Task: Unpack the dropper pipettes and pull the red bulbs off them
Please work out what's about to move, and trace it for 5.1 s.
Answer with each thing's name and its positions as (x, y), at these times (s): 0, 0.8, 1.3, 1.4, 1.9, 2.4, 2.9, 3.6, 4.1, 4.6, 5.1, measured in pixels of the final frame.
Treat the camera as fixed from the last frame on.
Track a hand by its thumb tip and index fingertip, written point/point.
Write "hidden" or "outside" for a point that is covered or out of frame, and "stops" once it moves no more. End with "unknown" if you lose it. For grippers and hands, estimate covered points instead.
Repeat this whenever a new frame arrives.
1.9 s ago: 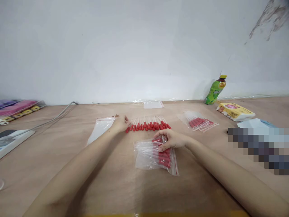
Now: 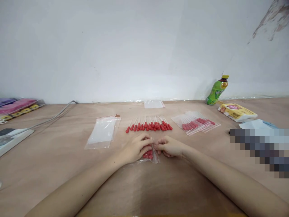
clear zip bag: (144, 154) (141, 154) (140, 155) (138, 155) (141, 154) (145, 149) (146, 151) (145, 150) (145, 150) (144, 147) (142, 148)
bunch of red-bulb pipettes: hidden hidden hidden hidden hidden hidden hidden (151, 148) (153, 147) (155, 141) (172, 115)
left hand: (152, 148)/(156, 144) (149, 144)/(150, 147) (149, 146)/(147, 148) (147, 144)/(146, 146) (145, 144)/(148, 141) (147, 158)/(147, 140) (148, 159)/(147, 142) (147, 156)/(147, 142) (146, 156)/(146, 142) (144, 152)/(145, 140) (142, 149)/(145, 141)
right hand: (154, 148)/(159, 152) (155, 151)/(153, 149) (154, 147)/(154, 151) (154, 148)/(153, 150) (153, 143)/(148, 144) (150, 152)/(150, 143) (153, 152)/(153, 149) (156, 153)/(151, 150) (159, 150)/(152, 149) (158, 146)/(152, 139) (175, 115)/(175, 113)

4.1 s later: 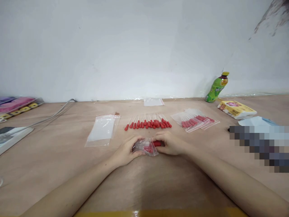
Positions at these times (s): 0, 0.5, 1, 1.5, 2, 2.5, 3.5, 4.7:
bunch of red-bulb pipettes: (153, 144) (154, 138) (171, 113) (162, 119) (167, 118) (169, 120) stops
bunch of red-bulb pipettes: hidden (148, 146) (147, 143) (147, 143) (147, 143) (147, 143) (149, 146) (143, 118)
left hand: (145, 153)/(145, 139) (143, 150)/(145, 138) (141, 146)/(145, 139) (141, 146)/(145, 139) (141, 146)/(145, 139) (141, 146)/(145, 139) (144, 162)/(148, 139) (138, 141)/(138, 138)
right hand: (158, 148)/(151, 147) (157, 144)/(152, 137) (175, 113)/(174, 111) (160, 122)/(158, 121) (169, 119)/(168, 117) (166, 124)/(166, 119) (151, 150)/(153, 147) (143, 119)/(140, 118)

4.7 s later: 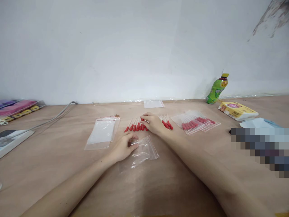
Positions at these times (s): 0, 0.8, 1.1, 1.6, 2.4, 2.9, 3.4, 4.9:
clear zip bag: (140, 154) (97, 135) (104, 131) (105, 131) (102, 132) stops
clear zip bag: (188, 123) (187, 123) (188, 123) (192, 124) (146, 156) (140, 154) (139, 152) (138, 153)
left hand: (138, 144)/(138, 141) (98, 126)/(93, 117) (112, 127)/(109, 120) (113, 121)/(111, 114) (147, 160)/(150, 140) (145, 143)/(153, 140) (147, 140)/(151, 141) (148, 143)/(145, 146)
right hand: (143, 121)/(139, 120) (185, 118)/(189, 116) (188, 122)/(195, 118) (194, 118)/(198, 121) (149, 141)/(151, 138) (150, 147)/(155, 137) (150, 146)/(154, 136) (151, 144)/(153, 147)

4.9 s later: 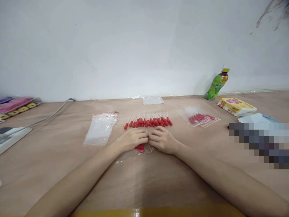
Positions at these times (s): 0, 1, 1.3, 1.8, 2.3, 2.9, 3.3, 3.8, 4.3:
clear zip bag: (137, 148) (135, 147) (138, 143) (141, 143) (142, 144) (142, 144) (142, 144) (142, 143) (140, 158)
bunch of red-bulb pipettes: hidden hidden hidden hidden (144, 140) (157, 128) (155, 116) (152, 120) hidden
left hand: (147, 139)/(144, 142) (140, 134)/(143, 136) (143, 138)/(146, 128) (142, 150)/(144, 131) (143, 151)/(145, 132) (142, 150)/(142, 131) (141, 150)/(143, 134) (141, 148)/(141, 138) (134, 134)/(133, 134)
right hand: (150, 140)/(152, 143) (151, 142)/(151, 143) (154, 142)/(151, 141) (145, 146)/(147, 137) (144, 146)/(143, 140) (162, 126)/(160, 124) (154, 115)/(151, 113) (149, 118)/(153, 122) (142, 154)/(155, 151)

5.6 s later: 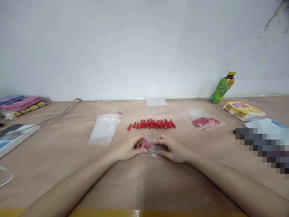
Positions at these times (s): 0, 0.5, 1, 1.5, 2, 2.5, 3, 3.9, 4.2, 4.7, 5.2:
clear zip bag: (150, 147) (152, 147) (150, 146) (151, 147) (151, 147) (149, 148) (124, 136) (106, 127) (99, 126) stops
clear zip bag: (200, 119) (200, 119) (200, 119) (200, 119) (200, 119) (200, 119) (200, 119) (197, 103) (153, 136) (148, 152) (150, 151)
bunch of red-bulb pipettes: (147, 145) (145, 145) (119, 127) (133, 121) (133, 124) stops
left hand: (148, 150)/(147, 144) (146, 150)/(148, 147) (117, 125)/(118, 124) (135, 121)/(136, 120) (138, 127)/(137, 122) (142, 139)/(138, 132) (121, 127)/(121, 116) (119, 128)/(117, 119) (111, 123)/(110, 117) (152, 155)/(156, 139) (153, 149)/(160, 142)
right hand: (158, 154)/(150, 145) (157, 153)/(152, 141) (157, 154)/(152, 140) (157, 154)/(153, 141) (157, 154)/(153, 141) (156, 156)/(152, 141) (169, 126)/(168, 126) (198, 105)/(201, 107) (161, 135)/(163, 134) (157, 150)/(156, 136) (155, 152)/(159, 138)

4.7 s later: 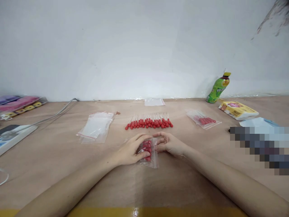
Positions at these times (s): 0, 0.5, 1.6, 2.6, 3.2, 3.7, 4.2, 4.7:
bunch of red-bulb pipettes: hidden hidden hidden hidden (145, 147) (147, 146) (149, 146) (152, 144)
left hand: (149, 154)/(153, 138) (150, 148)/(157, 141) (152, 146)/(154, 145) (147, 142)/(148, 142) (142, 156)/(146, 138) (144, 155)/(147, 138) (144, 152)/(148, 140) (144, 152)/(147, 140)
right hand: (154, 149)/(153, 136) (152, 151)/(156, 137) (154, 148)/(154, 133) (156, 147)/(156, 138) (153, 154)/(152, 148) (153, 161)/(149, 146) (150, 151)/(147, 146) (153, 149)/(150, 144)

